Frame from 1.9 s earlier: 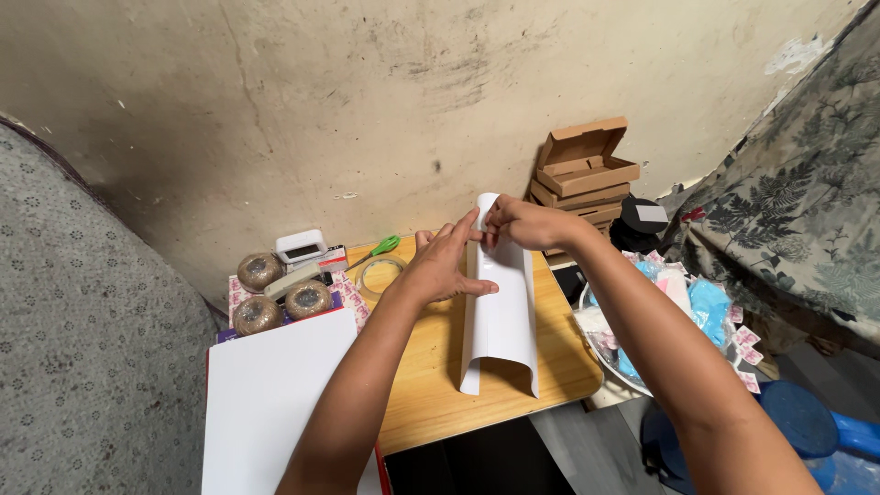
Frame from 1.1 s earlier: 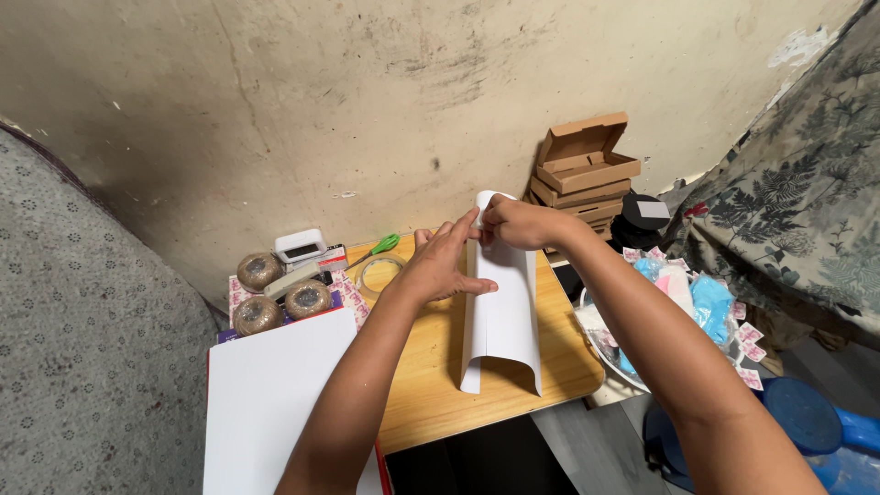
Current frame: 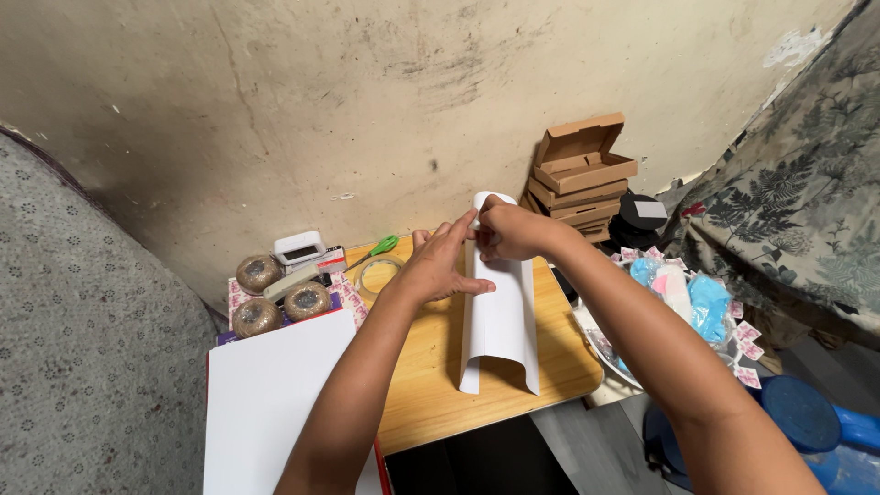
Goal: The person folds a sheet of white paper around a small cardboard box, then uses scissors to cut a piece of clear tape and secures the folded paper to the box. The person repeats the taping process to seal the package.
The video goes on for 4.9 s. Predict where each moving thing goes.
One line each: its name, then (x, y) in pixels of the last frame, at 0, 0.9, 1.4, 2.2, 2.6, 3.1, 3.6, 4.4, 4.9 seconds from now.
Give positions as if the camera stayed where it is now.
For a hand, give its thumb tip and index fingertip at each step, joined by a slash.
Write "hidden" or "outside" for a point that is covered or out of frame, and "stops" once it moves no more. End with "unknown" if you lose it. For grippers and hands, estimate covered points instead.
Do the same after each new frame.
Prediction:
white paper folded around a small box: (502, 300) (499, 297) (500, 297) (499, 300) (497, 298) (498, 298) (500, 297) (490, 298) (480, 294)
left hand: (490, 298)/(470, 211) (490, 299)/(472, 211) (489, 298)/(472, 211) (489, 298)/(473, 213) (489, 298)/(472, 214) (491, 296)/(474, 217) (492, 286)/(459, 241) (520, 285)/(478, 261) (470, 274)/(458, 271)
right hand: (486, 258)/(487, 242) (521, 255)/(490, 252) (510, 246)/(487, 247) (506, 255)/(483, 256) (508, 263)/(483, 262) (508, 262)/(486, 262) (504, 260)/(492, 238) (503, 259)/(502, 236) (513, 281)/(532, 277)

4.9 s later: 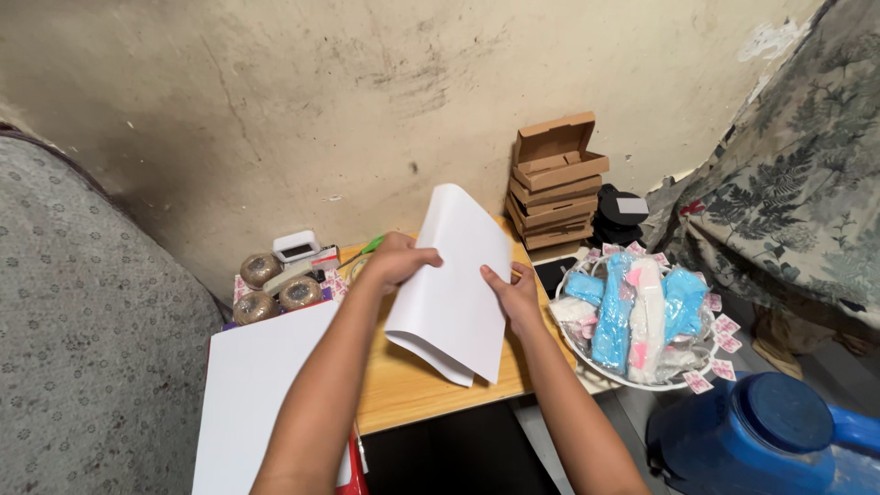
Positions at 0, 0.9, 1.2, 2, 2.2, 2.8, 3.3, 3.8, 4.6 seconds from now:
white paper folded around a small box: (454, 283) (469, 249) (463, 259) (447, 294) (451, 297) stops
left hand: (438, 262)/(431, 261) (424, 279)/(427, 256) (397, 257)/(339, 228) (425, 276)/(416, 268) (426, 280)/(415, 273) (429, 278)/(421, 269) (428, 274)/(431, 267) (433, 268)/(431, 263) (438, 281)/(430, 254)
right hand: (485, 271)/(509, 268) (493, 249)/(501, 240) (476, 250)/(476, 220) (459, 281)/(462, 262) (463, 289)/(472, 273) (466, 284)/(474, 269) (468, 279)/(465, 267) (467, 271)/(472, 266) (469, 268)/(472, 257)

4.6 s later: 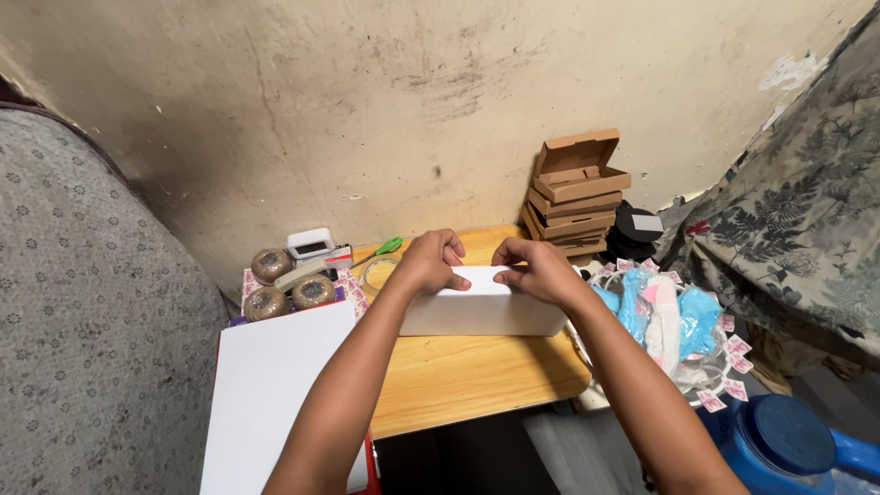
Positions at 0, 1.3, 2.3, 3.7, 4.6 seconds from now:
white paper folded around a small box: (481, 301) (476, 300) (482, 298) (484, 282) (481, 312)
left hand: (465, 288)/(457, 260) (465, 279)/(463, 272) (466, 295)/(474, 281) (466, 305)/(477, 268) (443, 316)/(452, 309)
right hand: (498, 276)/(501, 266) (485, 295)/(484, 278) (488, 289)/(487, 278) (508, 303)/(494, 277) (471, 317)/(473, 311)

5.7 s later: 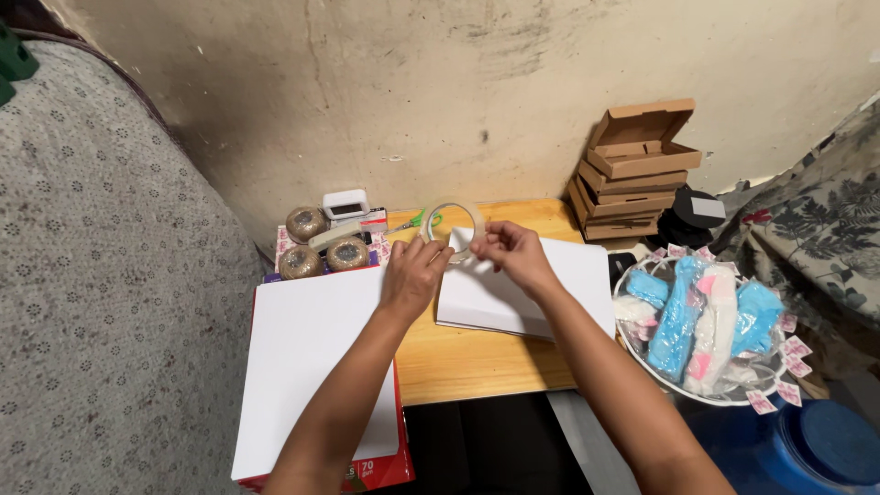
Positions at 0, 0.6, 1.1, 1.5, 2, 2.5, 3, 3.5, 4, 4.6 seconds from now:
roll of clear tape: (451, 230) (478, 237) (469, 238) (473, 231) (466, 226) (468, 223) (456, 239) stops
left hand: (442, 263)/(449, 248) (449, 262)/(433, 231) (435, 247)/(432, 245) (399, 223)/(397, 229) (407, 259)/(400, 210) (437, 229)/(446, 219) (419, 223)/(426, 228) stops
right hand: (480, 243)/(482, 232) (503, 253)/(495, 247) (496, 255)/(495, 246) (500, 248)/(500, 242) (499, 238)/(493, 239) (488, 247)/(491, 231) (480, 251)/(490, 235) (471, 258)/(469, 240) (469, 264)/(475, 241) (468, 253)/(475, 244)

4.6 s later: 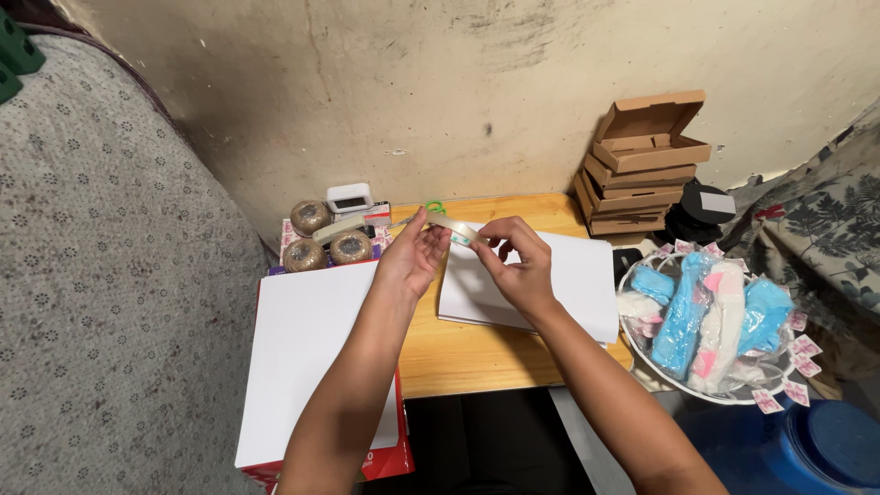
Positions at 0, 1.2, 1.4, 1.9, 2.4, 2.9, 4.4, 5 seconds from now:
roll of clear tape: (455, 230) (456, 233) (457, 232) (455, 230) (447, 232) (443, 242) (446, 245) (433, 254)
left hand: (422, 209)/(432, 216) (425, 208)/(439, 215) (427, 207)/(439, 218) (424, 208)/(435, 220) (416, 209)/(427, 220) (420, 215)/(427, 226) (451, 247)/(443, 230) (452, 252)/(425, 238)
right hand: (472, 243)/(480, 233) (483, 244)/(471, 245) (484, 244)/(471, 244) (478, 241)/(472, 241) (480, 251)/(467, 230) (474, 258)/(466, 251) (463, 229)/(465, 229) (454, 219)/(457, 217)

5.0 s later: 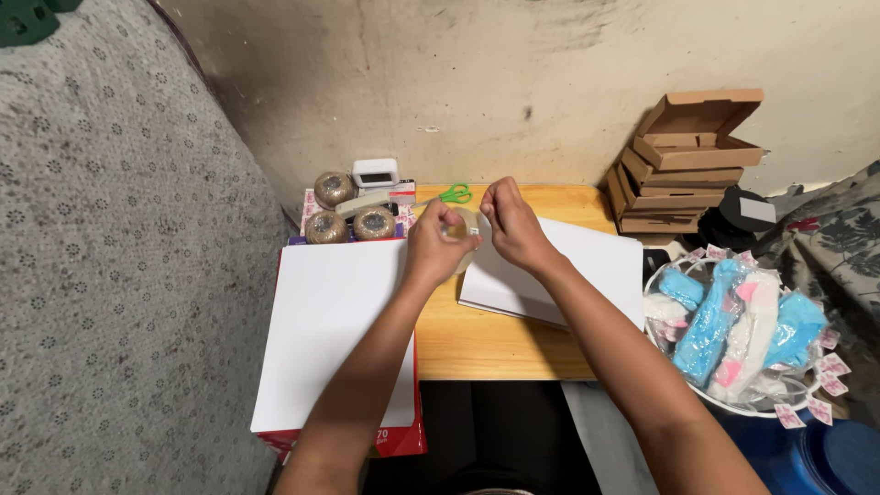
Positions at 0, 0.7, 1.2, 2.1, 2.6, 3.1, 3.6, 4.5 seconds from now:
roll of clear tape: (461, 238) (422, 223) (416, 213) (416, 224) (390, 221) (371, 257) stops
green-handled scissors: (450, 195) (445, 187) (442, 190) (467, 205) (467, 195) (432, 205) (444, 224) (444, 224)
left hand: (479, 238)/(453, 220) (424, 213)/(426, 177) (420, 219)/(420, 171) (427, 234)/(434, 183) (400, 246)/(412, 195) (397, 280)/(410, 235) (418, 254)/(420, 209) (527, 329)/(537, 282)
right hand: (485, 204)/(489, 201) (466, 187)/(455, 179) (449, 198)/(438, 193) (494, 219)/(468, 202) (480, 214)/(472, 189) (443, 215)/(442, 212) (456, 228)/(450, 212) (557, 292)/(589, 219)

